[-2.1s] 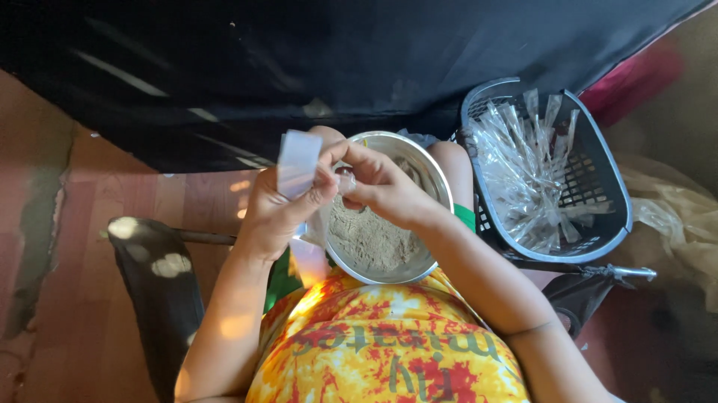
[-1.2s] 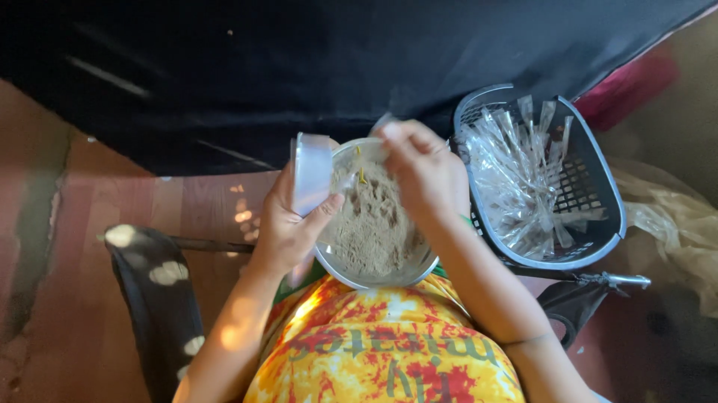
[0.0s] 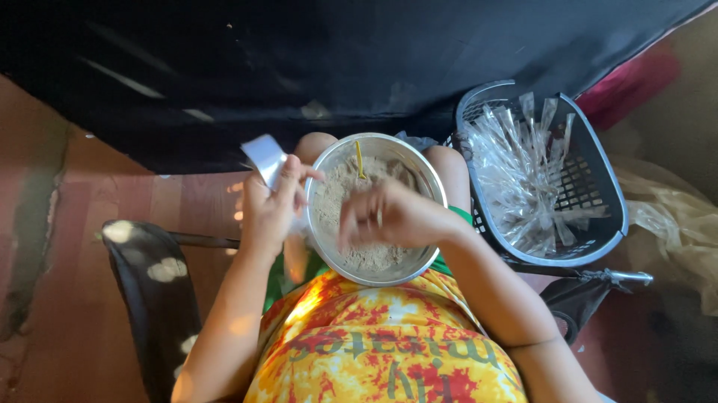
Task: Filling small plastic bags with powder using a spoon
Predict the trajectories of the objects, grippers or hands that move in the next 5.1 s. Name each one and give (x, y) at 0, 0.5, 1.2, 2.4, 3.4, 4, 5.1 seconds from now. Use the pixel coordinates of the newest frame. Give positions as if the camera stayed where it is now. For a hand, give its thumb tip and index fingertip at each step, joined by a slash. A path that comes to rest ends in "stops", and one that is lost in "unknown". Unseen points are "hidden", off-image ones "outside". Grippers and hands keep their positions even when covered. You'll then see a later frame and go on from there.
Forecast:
bundle of empty clear plastic bags: (269, 168) (283, 180) (271, 172) (286, 171) (275, 172) (255, 173) (272, 162)
small yellow plastic spoon: (360, 160) (361, 171) (365, 156) (363, 133) (360, 171) stops
small clear plastic bag: (314, 233) (323, 171) (314, 156) (330, 158) (314, 142) (310, 141) (308, 182)
left hand: (297, 154)/(319, 177) (317, 174)/(316, 198) (305, 161)/(301, 158) (325, 174)/(318, 168) (320, 184)/(307, 168) (292, 154)/(307, 156) (305, 160)/(297, 147)
right hand: (338, 244)/(335, 246) (354, 152)/(358, 169) (369, 142)/(374, 110) (373, 116)/(382, 103) (321, 123)/(329, 126) (337, 122)/(341, 131) (315, 172)/(325, 168)

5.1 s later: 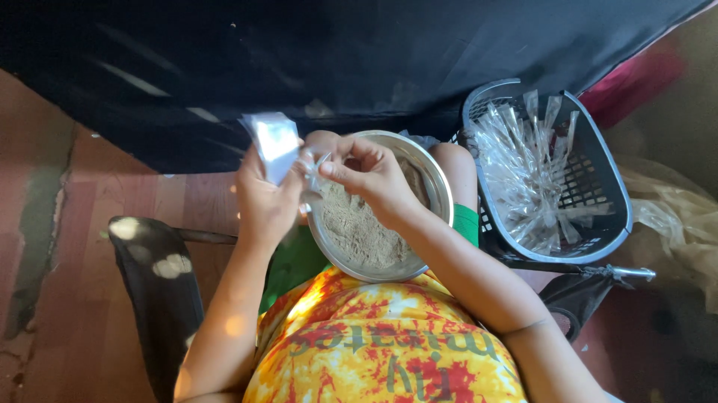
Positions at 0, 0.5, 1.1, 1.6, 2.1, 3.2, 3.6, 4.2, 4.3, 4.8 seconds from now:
bundle of empty clear plastic bags: (277, 159) (275, 171) (299, 169) (295, 177) (285, 172) (277, 170) (280, 168) (292, 169) (291, 172) (294, 179)
small yellow plastic spoon: (365, 167) (365, 167) (365, 167) (365, 167) (365, 167) (377, 123) (366, 120) (370, 155) stops
small clear plastic bag: (313, 179) (403, 125) hidden hidden hidden hidden hidden hidden hidden hidden
small clear plastic bag: hidden hidden hidden (324, 186) (328, 159) (327, 156) (327, 146) (337, 138) (338, 136) (345, 147)
left hand: (310, 157)/(302, 144) (315, 169)/(304, 157) (345, 172)/(332, 175) (340, 194)/(331, 185) (323, 174)/(315, 177) (314, 166)/(309, 164) (315, 167)/(309, 160) (329, 172)/(324, 171) (329, 178)/(322, 165) (338, 177)/(340, 181)
right hand: (320, 169)/(330, 165) (443, 92)/(442, 99) (328, 167)/(336, 159) (334, 187)/(334, 184) (355, 149)/(354, 143) (392, 96)/(400, 97) (387, 101)/(387, 98) (348, 115)/(354, 116) (350, 113)/(358, 116) (367, 89)/(367, 104)

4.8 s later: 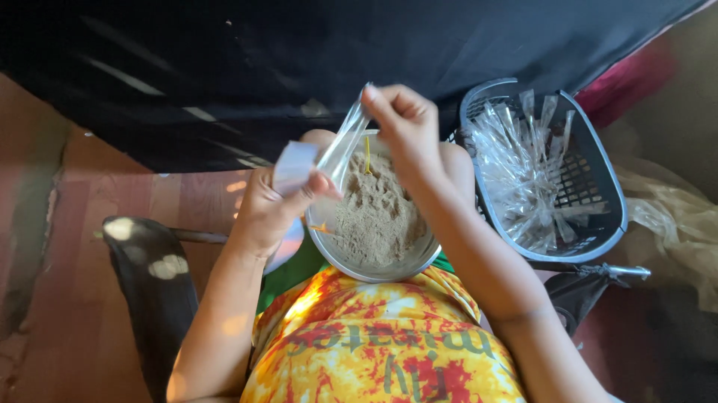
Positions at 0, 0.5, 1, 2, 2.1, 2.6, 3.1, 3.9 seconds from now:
bundle of empty clear plastic bags: (292, 177) (262, 166) (266, 158) (286, 165) (292, 163) (262, 163) (288, 165) (270, 167)
small yellow plastic spoon: (367, 156) (367, 156) (367, 156) (367, 156) (367, 156) (367, 156) (370, 166) (356, 178)
small clear plastic bag: (343, 146) (318, 173) (313, 172) (503, 104) hidden hidden hidden hidden
small clear plastic bag: hidden hidden hidden hidden hidden (307, 246) (328, 166) (311, 152)
left hand: (336, 175)/(337, 179) (309, 161)/(314, 168) (311, 160)/(300, 163) (303, 158)/(313, 182) (316, 158)/(318, 174) (285, 147)/(311, 164) (315, 163)/(317, 180) (310, 160)/(302, 162)
right hand: (364, 87)/(365, 103) (332, 142)/(336, 144) (324, 186)/(322, 181) (520, 67)/(544, 79) (451, 99)/(471, 93) (337, 267)/(329, 267) (354, 150)/(360, 157) (361, 160)/(360, 155)

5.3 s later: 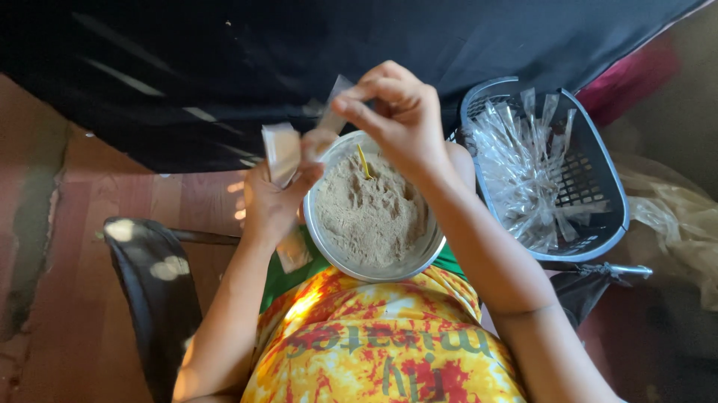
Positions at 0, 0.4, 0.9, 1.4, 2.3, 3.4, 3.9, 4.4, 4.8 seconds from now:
bundle of empty clear plastic bags: (282, 163) (287, 168) (237, 156) (283, 173) (272, 171) (296, 180) (276, 168) (263, 169) (268, 169)
small clear plastic bag: (326, 121) (332, 120) (292, 146) (317, 173) (394, 126) hidden hidden hidden hidden
small clear plastic bag: hidden hidden hidden hidden hidden (324, 184) (329, 151) (313, 151) (312, 158)
left hand: (320, 172)/(317, 167) (333, 175)/(329, 171) (271, 141)/(272, 130) (323, 184)/(314, 178) (308, 169)/(303, 159) (343, 193)/(328, 195) (312, 170)/(308, 170) (306, 166)/(298, 164) (311, 167)/(305, 168)
right hand: (336, 102)/(344, 100) (336, 94)/(347, 102) (297, 200)/(301, 195) (318, 172)/(316, 168) (436, 93)/(435, 112) (330, 176)/(333, 179) (356, 142)/(355, 130) (375, 137)/(376, 120) (366, 154)/(363, 152)

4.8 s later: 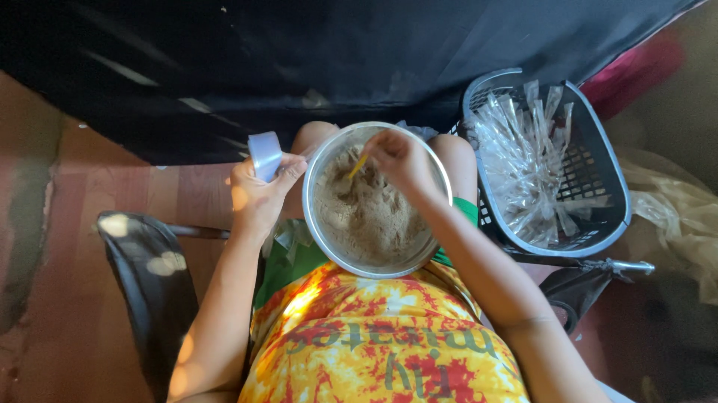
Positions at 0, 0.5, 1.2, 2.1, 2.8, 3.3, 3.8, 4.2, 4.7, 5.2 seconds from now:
bundle of empty clear plastic bags: (266, 161) (275, 162) (278, 159) (257, 153) (285, 168) (280, 155) (273, 163) (292, 163) (272, 157) (289, 170)
small yellow plastic spoon: (359, 165) (348, 134) (360, 146) stops
small clear plastic bag: (311, 150) (322, 152) (317, 135) (326, 177) (319, 166) (315, 169) (434, 110) hidden hidden hidden
small clear plastic bag: hidden hidden hidden hidden hidden hidden hidden hidden (311, 241) (329, 166)
left hand: (310, 159)/(304, 160) (319, 163)/(313, 158) (325, 164)/(310, 158) (295, 135)/(303, 167) (326, 177)/(317, 172) (317, 159)/(307, 150) (304, 169)/(297, 149) (320, 161)/(318, 174) (296, 147)/(311, 173) (324, 163)/(327, 178)
right hand: (366, 146)/(363, 144) (359, 108)/(365, 103) (325, 131)/(338, 129) (327, 146)/(328, 158) (329, 160)/(330, 159) (315, 175)/(322, 144) (493, 73)/(495, 94) (372, 128)/(388, 110) (338, 252)/(333, 247) (346, 151)/(354, 157)

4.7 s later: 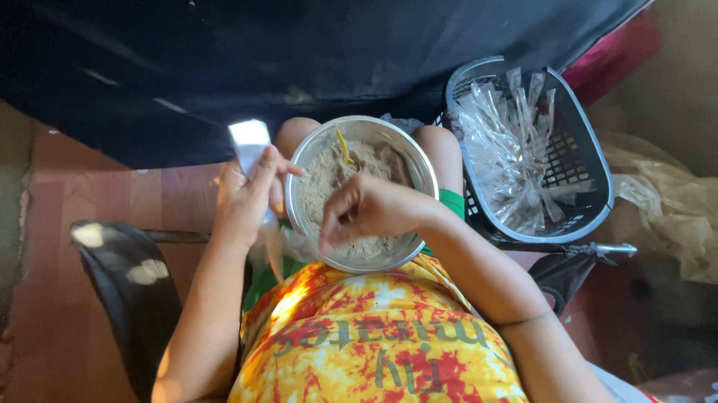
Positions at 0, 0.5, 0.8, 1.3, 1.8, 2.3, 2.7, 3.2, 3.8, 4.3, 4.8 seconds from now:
bundle of empty clear plastic bags: (252, 157) (270, 169) (252, 163) (241, 164) (254, 164) (264, 158) (254, 157) (247, 159) (266, 158) (243, 161) (271, 166)
small yellow plastic spoon: (343, 147) (339, 138) (349, 151) (334, 156) (361, 112) (331, 127) (337, 130) (351, 161) stops
small clear plastic bag: (296, 242) (312, 164) (304, 151) (290, 147) (304, 147) (306, 145) (311, 142) (288, 131) (296, 149) (309, 160) (324, 154)
left hand: (276, 146)/(293, 172) (307, 161)/(311, 176) (297, 166)/(290, 168) (288, 161)/(280, 163) (292, 167)/(287, 165) (307, 162)/(300, 160) (297, 156)/(292, 153) (287, 150)/(278, 148) (311, 168)/(302, 158) (290, 153)/(304, 143) (316, 169)/(315, 168)
right hand: (324, 251)/(318, 247) (328, 148)/(337, 154) (335, 146)/(343, 129) (342, 134)/(343, 127) (376, 86)/(382, 86) (350, 107)/(355, 102) (357, 106)/(361, 101) (342, 141)/(343, 126) (295, 151)/(302, 147) (326, 127)/(331, 149) (340, 121)/(324, 135)

